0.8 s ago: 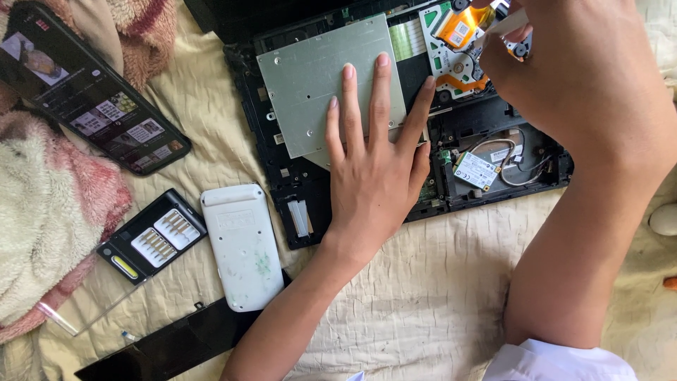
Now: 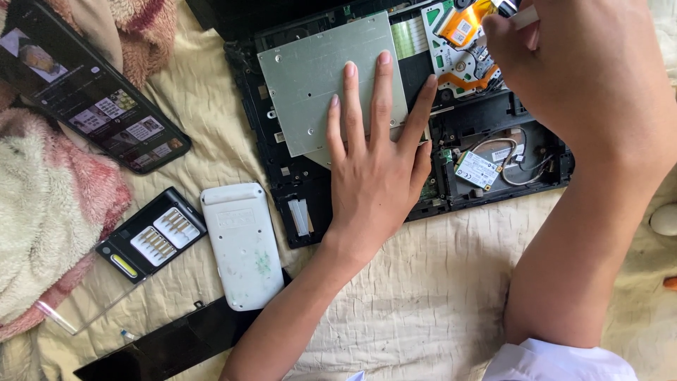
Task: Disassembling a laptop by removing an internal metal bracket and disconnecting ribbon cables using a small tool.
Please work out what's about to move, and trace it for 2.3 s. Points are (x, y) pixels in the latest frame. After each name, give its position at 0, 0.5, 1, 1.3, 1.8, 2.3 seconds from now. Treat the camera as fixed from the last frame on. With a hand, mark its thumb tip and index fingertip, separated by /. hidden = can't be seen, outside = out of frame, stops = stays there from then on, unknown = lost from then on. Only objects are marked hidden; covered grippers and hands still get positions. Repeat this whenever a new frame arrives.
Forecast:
small silver screwdriver: (521, 19) (531, 18) (532, 19) (533, 14) (533, 15) (539, 15)
right hand: (501, 19)/(526, 54) outside/(507, 8) (511, 3)/(530, 33) (517, 2)/(545, 43) (507, 15)/(529, 29) (516, 7)/(526, 20)

